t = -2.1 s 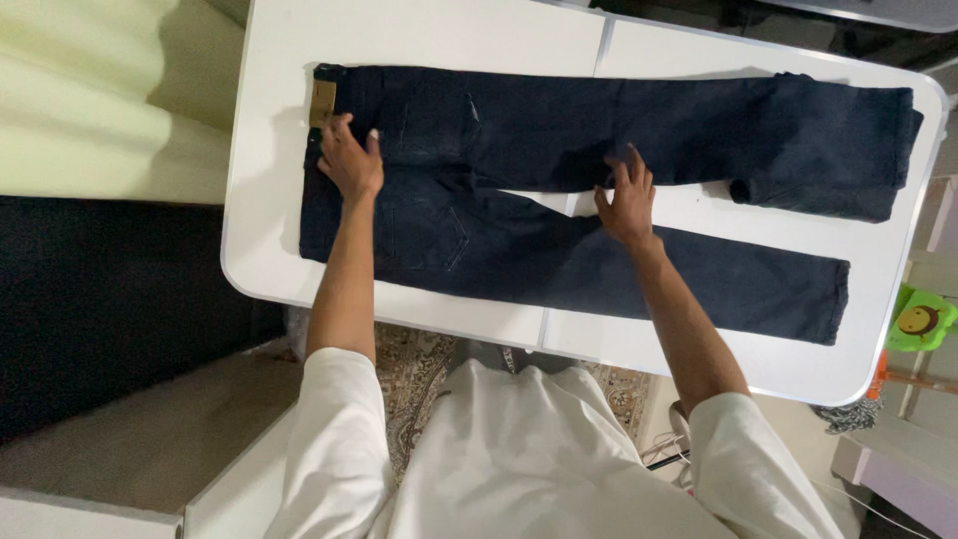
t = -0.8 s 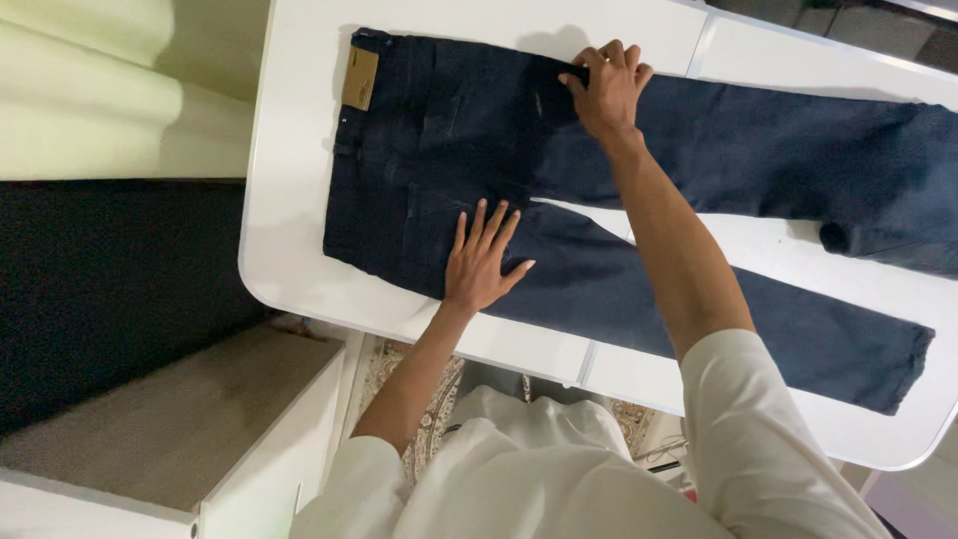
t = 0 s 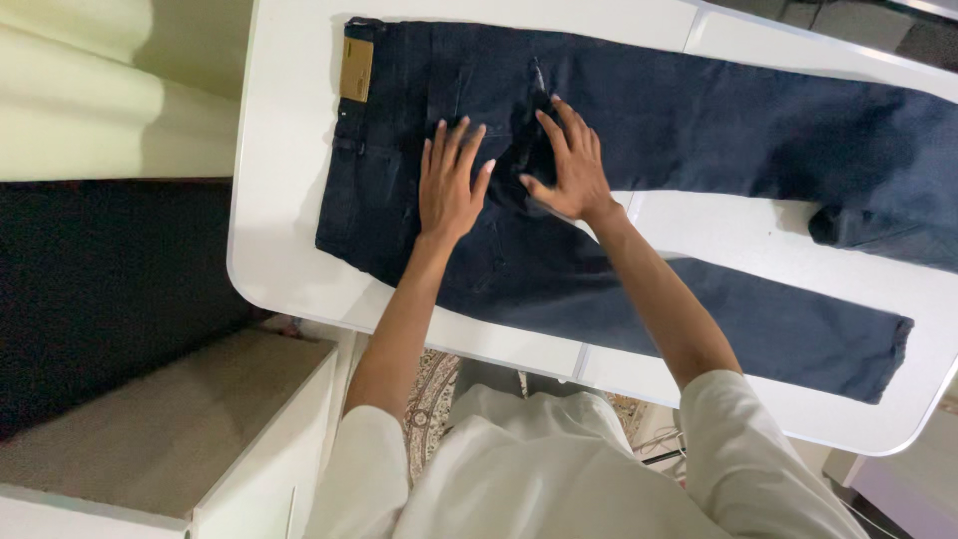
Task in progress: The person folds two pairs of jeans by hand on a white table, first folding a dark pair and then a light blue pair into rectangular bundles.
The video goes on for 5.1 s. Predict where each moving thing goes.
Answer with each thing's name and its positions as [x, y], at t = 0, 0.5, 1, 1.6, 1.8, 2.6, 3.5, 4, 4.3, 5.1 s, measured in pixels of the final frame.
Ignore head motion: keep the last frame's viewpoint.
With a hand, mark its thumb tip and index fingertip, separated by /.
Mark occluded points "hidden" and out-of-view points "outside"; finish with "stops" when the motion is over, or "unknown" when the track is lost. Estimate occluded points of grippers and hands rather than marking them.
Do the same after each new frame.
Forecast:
dark navy jeans with tan waist patch: [599, 135] [599, 145] [617, 144] [631, 159] [637, 155] [643, 143] [643, 143] [638, 144] [636, 154] [644, 151]
left hand: [489, 166]/[480, 131] [501, 172]/[499, 122] [500, 169]/[500, 118] [577, 265]/[588, 240] [591, 257]/[593, 240] [592, 278]/[589, 231] [471, 229]/[418, 202] [389, 207]/[360, 219] [390, 215]/[364, 218] [386, 227]/[369, 204]
right hand: [525, 182]/[541, 117] [701, 161]/[686, 139] [853, 179]/[862, 149] [654, 286]/[686, 256] [688, 284]/[701, 271] [659, 325]/[689, 293] [755, 363]/[806, 401] [778, 366]/[775, 381] [801, 361]/[797, 372] [853, 363]/[868, 353]

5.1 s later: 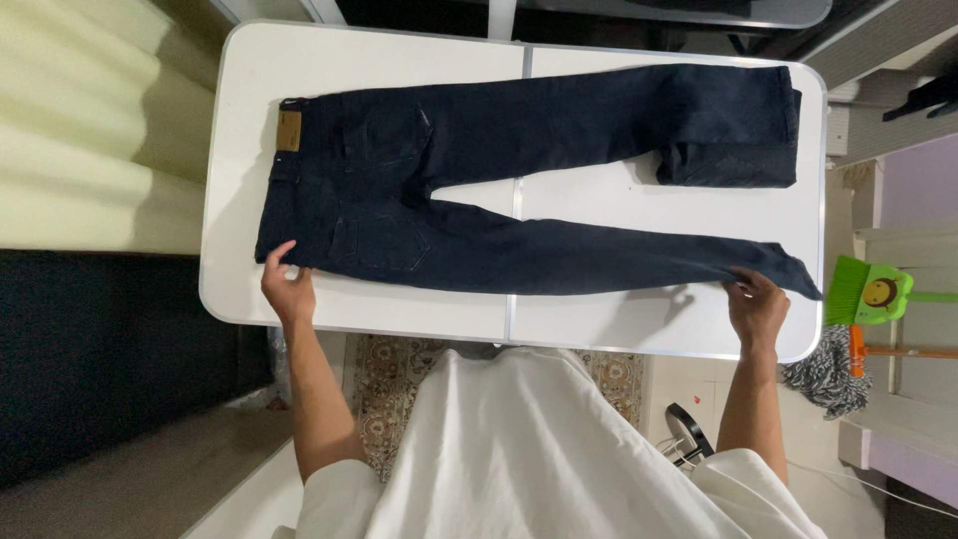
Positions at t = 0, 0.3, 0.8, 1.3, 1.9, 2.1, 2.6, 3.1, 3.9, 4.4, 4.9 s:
dark navy jeans with tan waist patch: [506, 153] [502, 161] [510, 156] [504, 137] [516, 144] stops
left hand: [313, 259]/[294, 241] [288, 282]/[280, 266] [280, 204]/[256, 192] [266, 139]/[253, 140] [264, 122]/[259, 124] [275, 120]/[245, 119] [414, 147]/[386, 136] [403, 176]/[376, 155] [360, 180]/[335, 157] [355, 188]/[335, 157] [444, 211]/[421, 169]
right hand: [728, 280]/[735, 268] [759, 278]/[768, 280] [765, 155]/[785, 166] [744, 66]/[777, 65] [727, 45]/[769, 19] [721, 44]/[780, 12] [463, 166]/[465, 131] [450, 172]/[454, 139] [421, 186]/[427, 153] [537, 164]/[559, 131] [584, 188]/[596, 143]

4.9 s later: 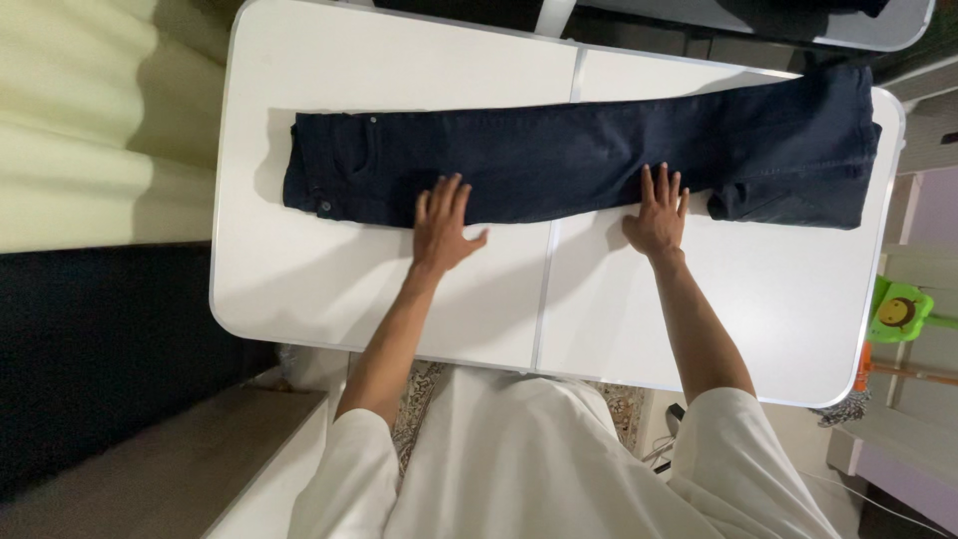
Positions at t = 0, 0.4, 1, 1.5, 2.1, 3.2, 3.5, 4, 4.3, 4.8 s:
dark navy jeans with tan waist patch: [572, 160] [578, 157] [547, 171] [557, 174] [559, 174] [568, 218] stops
left hand: [484, 232]/[463, 185] [473, 217]/[485, 199] [432, 212]/[439, 201] [487, 234]/[487, 208] [498, 231]/[501, 219] [583, 259]/[574, 223] [631, 257]/[627, 212] [602, 232]/[595, 190] [590, 225]/[581, 188] [589, 225]/[592, 196]
right hand: [633, 214]/[652, 166] [675, 202]/[675, 183] [677, 218]/[684, 195] [781, 174]/[813, 191] [813, 188]/[816, 195] [778, 261]/[836, 264] [634, 241]/[643, 207] [662, 245]/[702, 216] [701, 265]/[748, 251] [763, 219]/[774, 210]

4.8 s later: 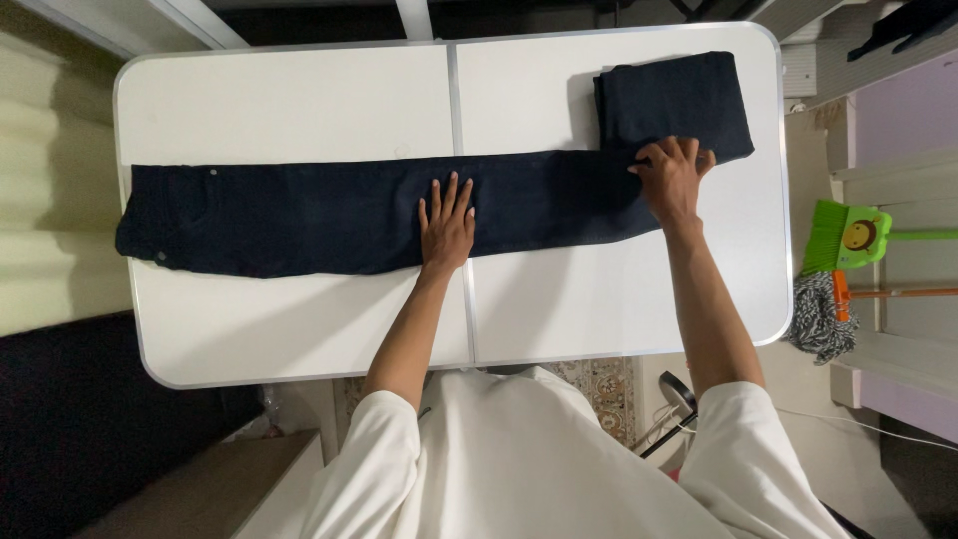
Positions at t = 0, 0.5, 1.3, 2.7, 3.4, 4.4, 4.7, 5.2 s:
dark navy jeans with tan waist patch: [407, 214] [405, 213] [426, 215] [358, 221] [350, 226] stops
left hand: [473, 210]/[469, 181] [474, 211]/[470, 181] [538, 255]/[525, 209] [494, 206]/[475, 195] [481, 217]/[451, 187] [386, 220]/[348, 194] [482, 220]/[463, 190] [520, 231]/[504, 189]
right hand: [631, 168]/[638, 156] [649, 156]/[676, 142] [674, 208]/[688, 212] [511, 245]/[520, 221] [518, 237]/[536, 199] [517, 247]/[533, 200] [517, 254]/[527, 200] [520, 234]/[545, 190]

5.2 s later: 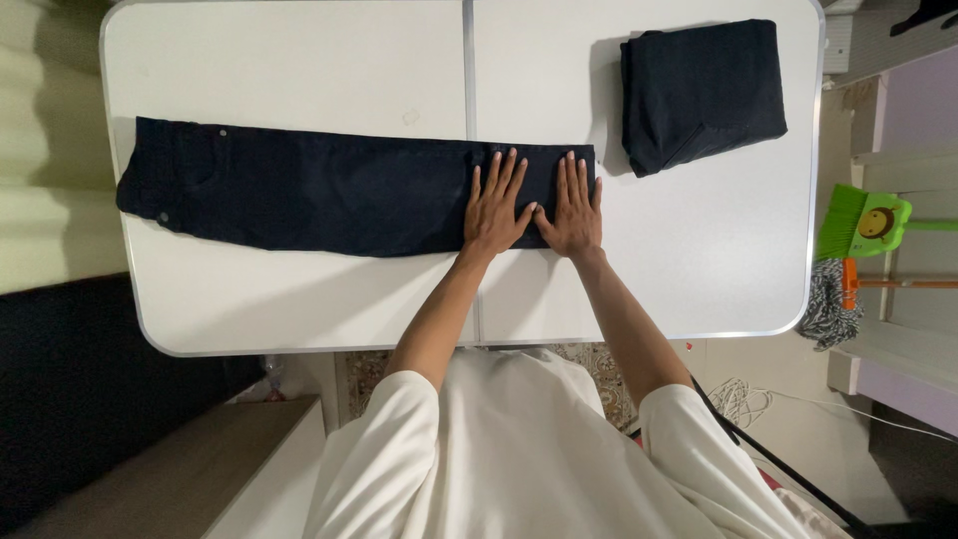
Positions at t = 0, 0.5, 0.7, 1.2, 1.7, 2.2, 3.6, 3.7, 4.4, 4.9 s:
dark navy jeans with tan waist patch: [359, 193] [360, 191] [357, 193] [419, 204] [377, 202] [352, 199] [358, 192] [358, 192] [358, 192] [368, 187]
left hand: [536, 205]/[522, 158] [510, 200]/[475, 164] [508, 202]/[475, 167] [551, 221]/[528, 185] [505, 185]/[532, 192] [459, 239]/[455, 169] [476, 209]/[464, 164] [476, 216]/[459, 166] [444, 201]/[404, 162] [465, 197]/[431, 169]
right hand: [536, 208]/[566, 162] [564, 209]/[596, 208] [571, 196]/[583, 203] [618, 185]/[635, 178] [532, 185]/[547, 173] [446, 226]/[460, 202] [480, 210]/[488, 163] [479, 210]/[488, 162] [484, 218]/[538, 187] [499, 203]/[523, 191]

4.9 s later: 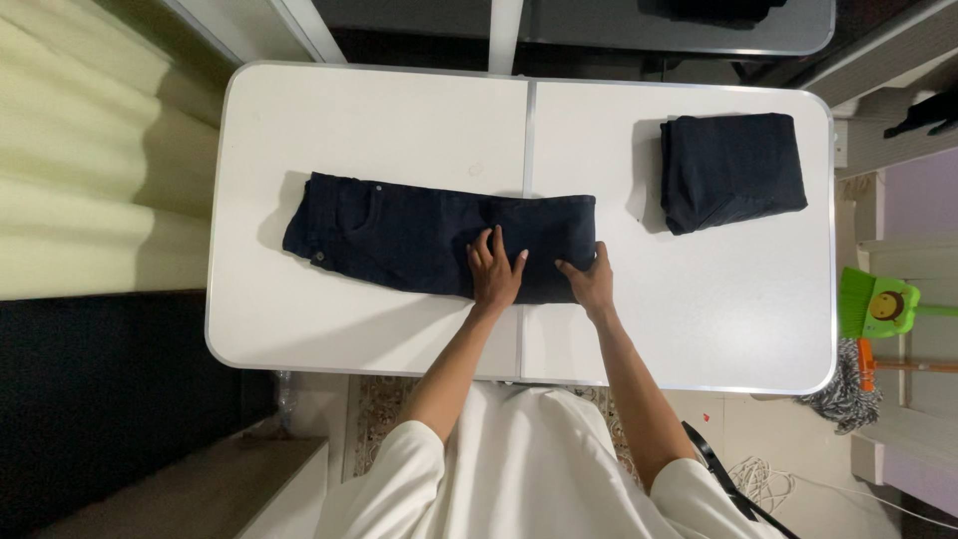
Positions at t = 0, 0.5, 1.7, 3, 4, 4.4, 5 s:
dark navy jeans with tan waist patch: [445, 241] [490, 244] [438, 240] [444, 242] [481, 249] [451, 235] [438, 248]
left hand: [525, 255]/[495, 229] [550, 270]/[535, 241] [462, 230]/[430, 194] [475, 230]/[444, 194] [488, 229]/[478, 220] [410, 222]/[427, 221] [419, 247]/[389, 207]
right hand: [559, 260]/[580, 251] [603, 255]/[629, 240] [487, 261]/[491, 233] [499, 253]/[550, 227] [526, 245]/[540, 228] [423, 270]/[441, 224] [432, 276]/[435, 230]

